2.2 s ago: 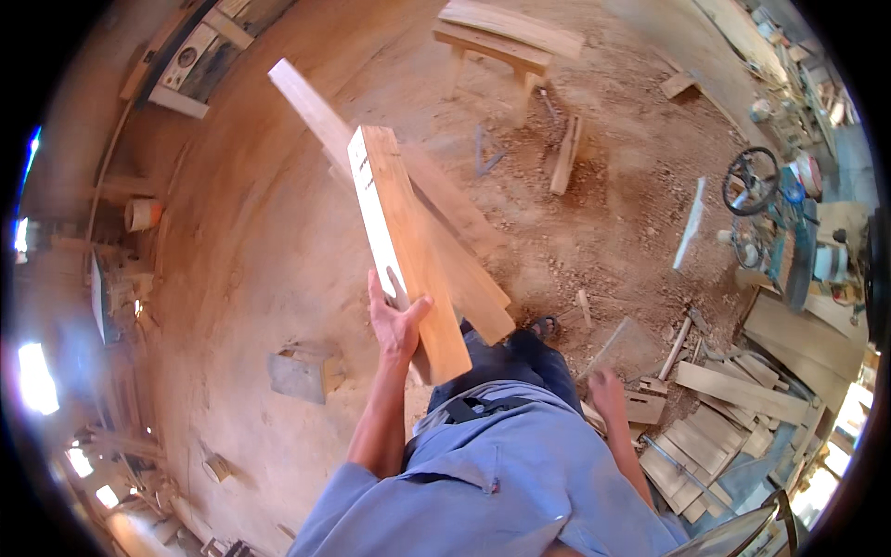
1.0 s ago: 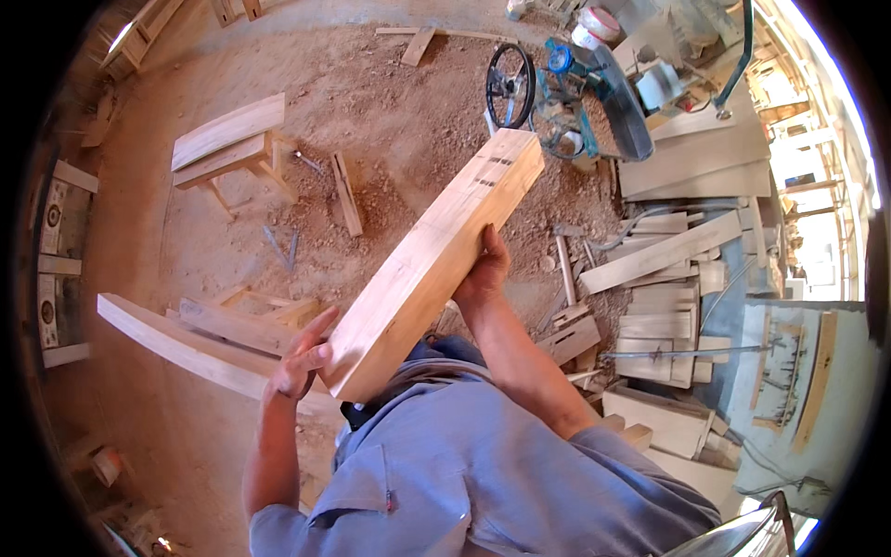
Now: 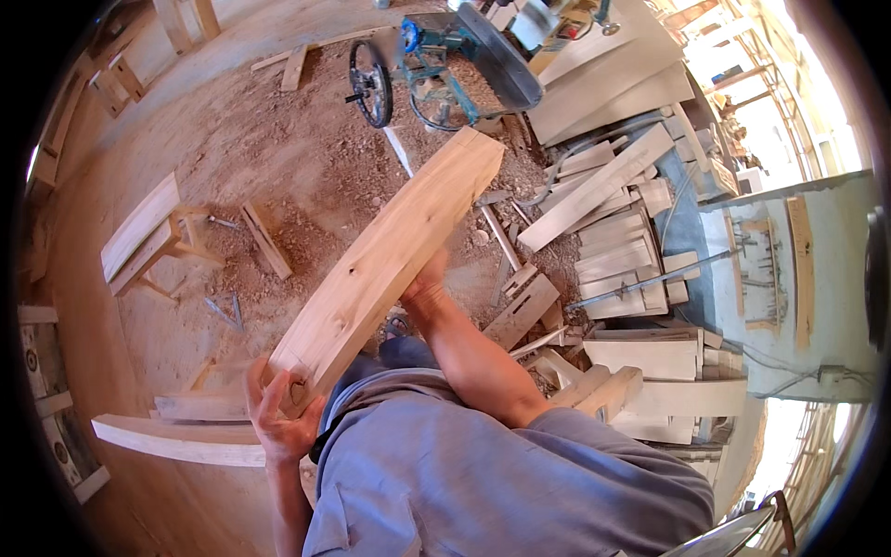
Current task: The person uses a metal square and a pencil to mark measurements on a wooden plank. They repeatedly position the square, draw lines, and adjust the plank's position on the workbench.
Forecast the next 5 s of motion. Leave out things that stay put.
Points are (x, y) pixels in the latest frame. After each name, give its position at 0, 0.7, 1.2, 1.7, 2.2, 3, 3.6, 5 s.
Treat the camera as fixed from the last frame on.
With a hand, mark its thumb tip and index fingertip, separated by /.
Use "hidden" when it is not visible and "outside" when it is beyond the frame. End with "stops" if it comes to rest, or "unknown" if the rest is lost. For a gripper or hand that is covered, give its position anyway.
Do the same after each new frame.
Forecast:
short thick wooden plank with dark marks: (387, 265) (345, 338) (310, 438) (286, 457) (282, 452) (275, 452) stops
left hand: (316, 402)/(288, 373) (346, 416)/(309, 375) (304, 470)/(279, 444) (277, 475)/(264, 449) (261, 468)/(258, 443) (267, 473)/(247, 473) (267, 477)/(247, 474) (307, 468)/(289, 461)
right hand: (428, 220)/(399, 208) (394, 287)/(363, 280) (396, 367)/(358, 361) (379, 393)/(358, 385) (380, 412)/(369, 409) (370, 417)/(367, 419) (361, 444)/(363, 437) (360, 451)/(365, 445)

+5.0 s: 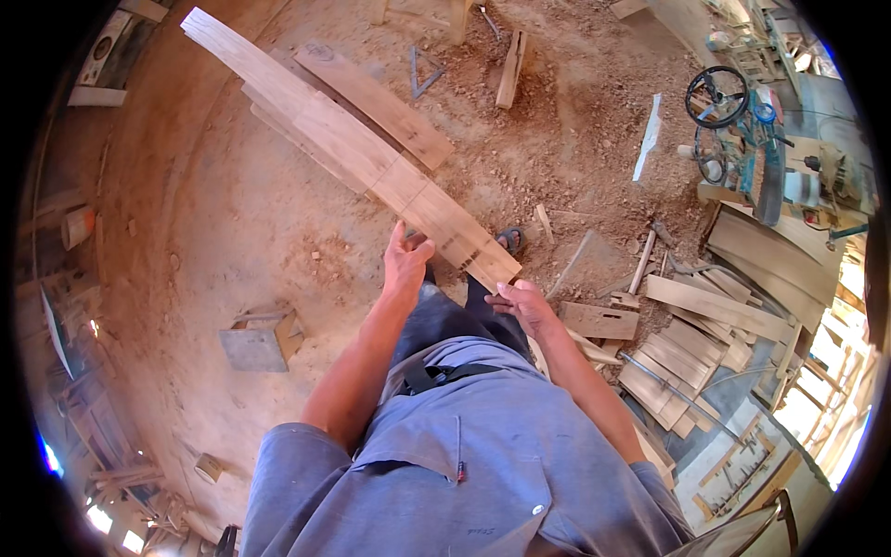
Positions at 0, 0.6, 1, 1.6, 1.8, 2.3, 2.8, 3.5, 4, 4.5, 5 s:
left hand: (430, 245)/(399, 222) (433, 254)/(409, 229) (434, 259)/(410, 235) (428, 273)/(411, 250) (422, 278)/(405, 254) (403, 287)/(392, 259) (343, 318)/(336, 290) (350, 261)/(350, 255) unknown
right hand: (501, 284)/(495, 283) (502, 280)/(498, 275) (501, 282)/(500, 270) (503, 289)/(503, 276) (514, 304)/(518, 288) (531, 378)/(536, 367) (514, 383)/(515, 378) (536, 434)/(535, 433) (543, 435)/(542, 442) (539, 430)/(531, 429) (533, 435)/(529, 438)

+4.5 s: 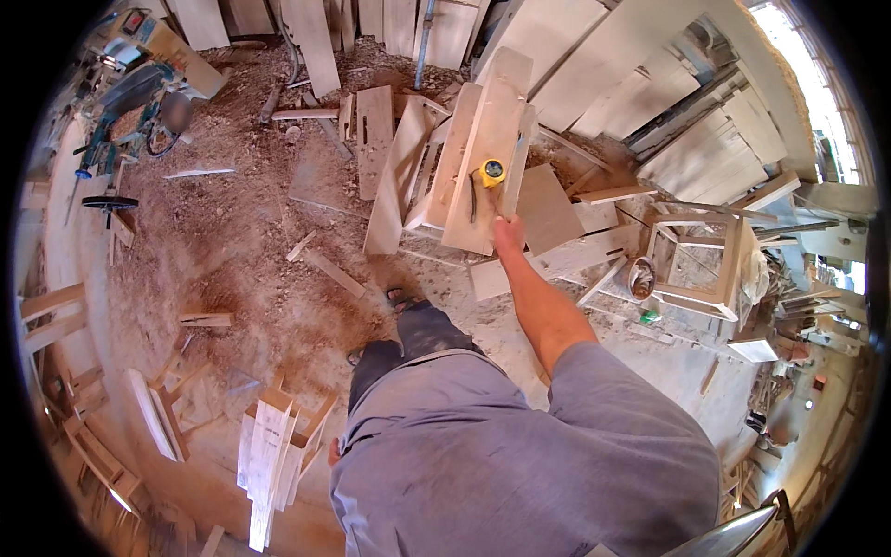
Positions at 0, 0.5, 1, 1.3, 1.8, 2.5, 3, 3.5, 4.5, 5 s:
L-shaped metal try square: (518, 167) (519, 175) (514, 196) (513, 209) (517, 202) (509, 144) (263, 416) (320, 487) (325, 473) (325, 478)
red and wood carpenter's pencil: (494, 205) (506, 214) (500, 222) (528, 227) (529, 225) hidden hidden hidden (237, 426) (273, 454)
right hand: (497, 218)/(503, 221) (498, 234)/(506, 233) (499, 240)/(498, 242) (513, 248)/(511, 247) (517, 243)/(520, 243) (505, 212)/(509, 207) (282, 372)/(274, 375) (252, 424)/(253, 425) (249, 427)/(249, 429) (263, 441)/(264, 455)

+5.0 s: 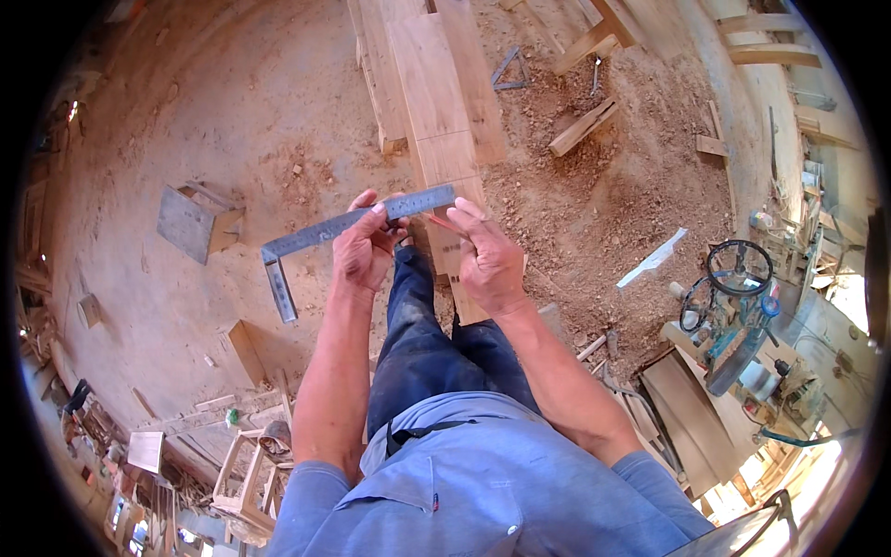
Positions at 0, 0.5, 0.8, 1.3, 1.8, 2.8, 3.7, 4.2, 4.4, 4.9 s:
L-shaped metal try square: (337, 226) (346, 217) (353, 216) (361, 213) (363, 218) (361, 216) (357, 192) (356, 193) (357, 196) (357, 202)
red and wood carpenter's pencil: (445, 224) (531, 191) (529, 176) (522, 173) (510, 176) (509, 178) (510, 155) (512, 155) (512, 158) (517, 168)
left hand: (379, 210)/(373, 193) (387, 204)/(381, 187) (396, 203)/(390, 186) (404, 201)/(395, 186) (404, 203)/(394, 192) (405, 198)/(394, 191) (403, 175)/(391, 165) (404, 175)/(391, 168) (405, 176)/(392, 169) (399, 185)/(386, 176)
right hand: (473, 238)/(458, 212) (503, 211)/(502, 190) (501, 200)/(501, 181) (495, 194)/(499, 173) (487, 193)/(491, 176) (486, 194)/(490, 177) (485, 174)/(490, 154) (484, 173)/(489, 155) (482, 173)/(489, 156) (490, 182)/(491, 166)

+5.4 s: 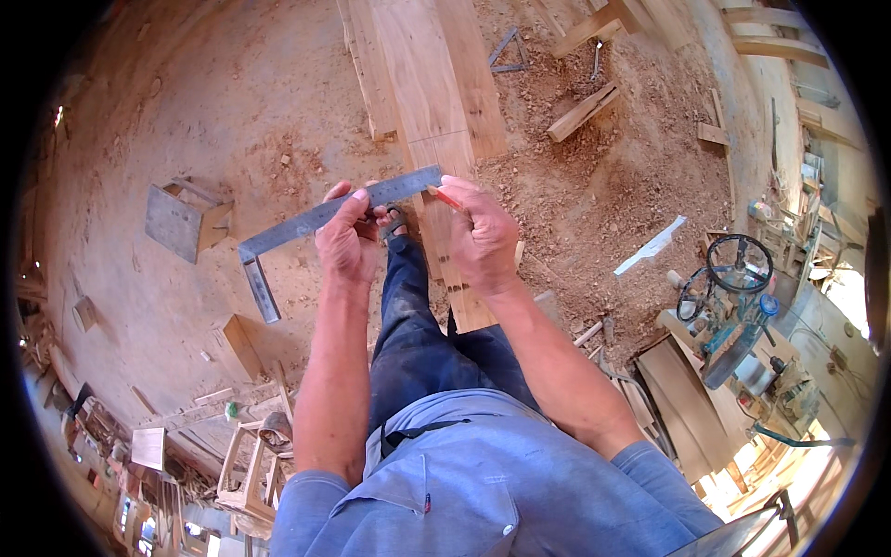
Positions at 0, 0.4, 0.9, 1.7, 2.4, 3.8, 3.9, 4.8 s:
red and wood carpenter's pencil: (447, 199) (445, 209) (444, 216) (444, 214) (444, 216) (449, 222) stops

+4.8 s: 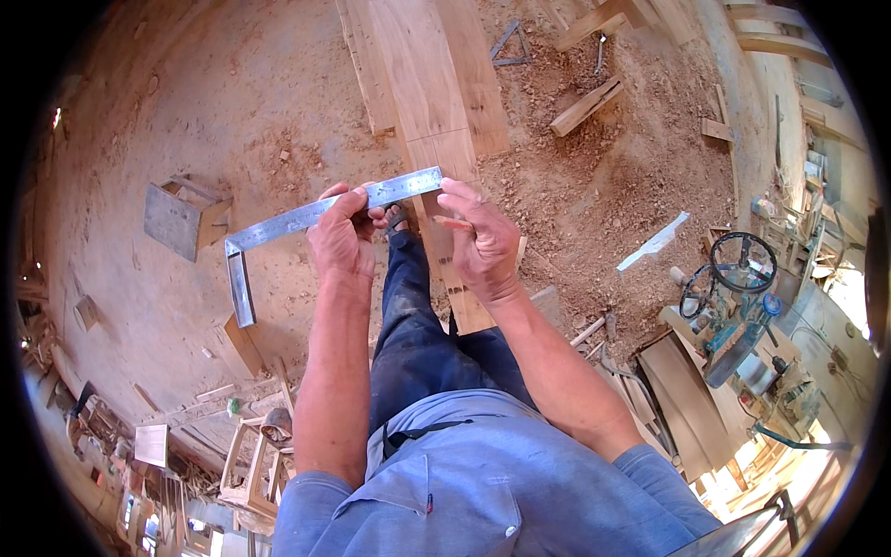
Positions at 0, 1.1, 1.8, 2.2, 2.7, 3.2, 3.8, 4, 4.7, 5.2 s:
L-shaped metal try square: (309, 216) (309, 213) (311, 215) (327, 211) (335, 208) (341, 202) (345, 203) stops
red and wood carpenter's pencil: (454, 223) (455, 222) (454, 219) (484, 205) (470, 200) (505, 172) (517, 162) (518, 167) stops
left hand: (357, 192)/(342, 184) (356, 191)/(344, 183) (356, 191)/(344, 184) (374, 185)/(359, 177) (386, 183)/(378, 173) (410, 174)/(392, 166) (394, 178)/(383, 170) (394, 177)/(382, 171) (400, 175)/(385, 169) (401, 176)/(386, 170)
right hand: (468, 213)/(446, 196) (467, 211)/(445, 196) (465, 211)/(446, 196) (480, 202)/(466, 185) (478, 195)/(462, 178) (489, 177)/(487, 158) (485, 166)/(488, 153) stops

